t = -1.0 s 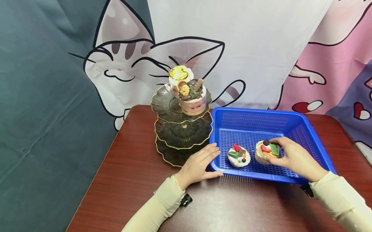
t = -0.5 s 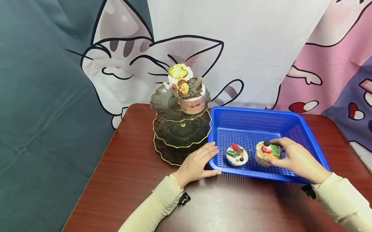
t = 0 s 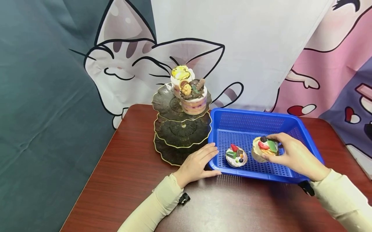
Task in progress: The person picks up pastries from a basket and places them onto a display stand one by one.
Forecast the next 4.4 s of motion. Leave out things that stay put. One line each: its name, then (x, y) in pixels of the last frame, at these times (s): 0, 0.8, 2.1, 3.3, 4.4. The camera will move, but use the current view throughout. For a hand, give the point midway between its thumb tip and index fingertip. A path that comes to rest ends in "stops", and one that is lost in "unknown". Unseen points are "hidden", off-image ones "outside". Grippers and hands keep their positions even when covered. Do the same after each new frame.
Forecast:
cream cupcake with strawberry, blackberry and green leaf: (264, 149) (240, 137) (202, 131) (181, 132) (178, 132)
right hand: (266, 148) (241, 137) (202, 128) (182, 129) (178, 127)

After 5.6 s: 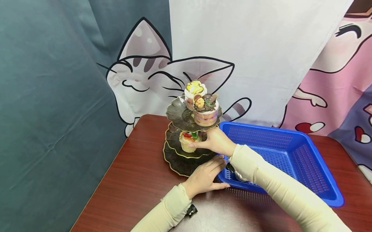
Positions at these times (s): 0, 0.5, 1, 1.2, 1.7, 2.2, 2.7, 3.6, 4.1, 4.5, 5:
right hand: (193, 138) (196, 138) (205, 140) (208, 140) (221, 144) (233, 150) (245, 156) (250, 164) (249, 166) (247, 168) (246, 170)

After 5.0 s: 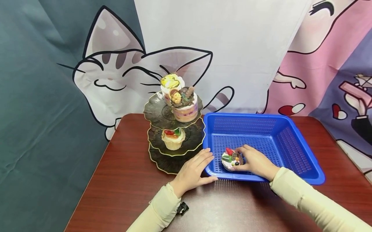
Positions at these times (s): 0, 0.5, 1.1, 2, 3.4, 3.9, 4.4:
white frosted cupcake with strawberry, blueberry and green sticks: (232, 160) (232, 160) (232, 159) (232, 159) (234, 156) (235, 154) (237, 153)
right hand: (233, 162) (234, 162) (234, 161) (234, 161) (236, 159) (238, 157) (240, 156)

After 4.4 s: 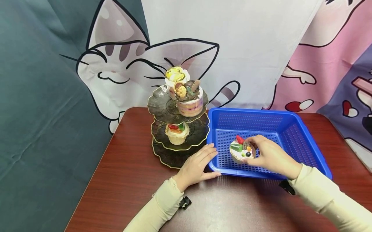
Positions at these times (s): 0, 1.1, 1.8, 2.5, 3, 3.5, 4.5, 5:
white frosted cupcake with strawberry, blueberry and green sticks: (242, 150) (235, 142) (228, 135) (221, 130) (215, 126) (209, 124) (200, 122) (196, 123)
right hand: (245, 153) (238, 144) (231, 137) (223, 131) (216, 126) (211, 123) (201, 122) (194, 118)

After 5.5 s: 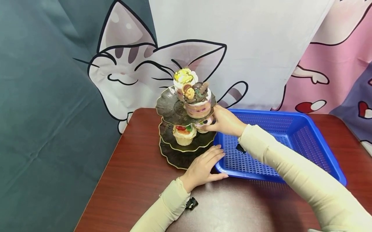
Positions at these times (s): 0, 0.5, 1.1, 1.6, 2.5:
right hand: (201, 119) (202, 124) (206, 125) (208, 123) (219, 116)

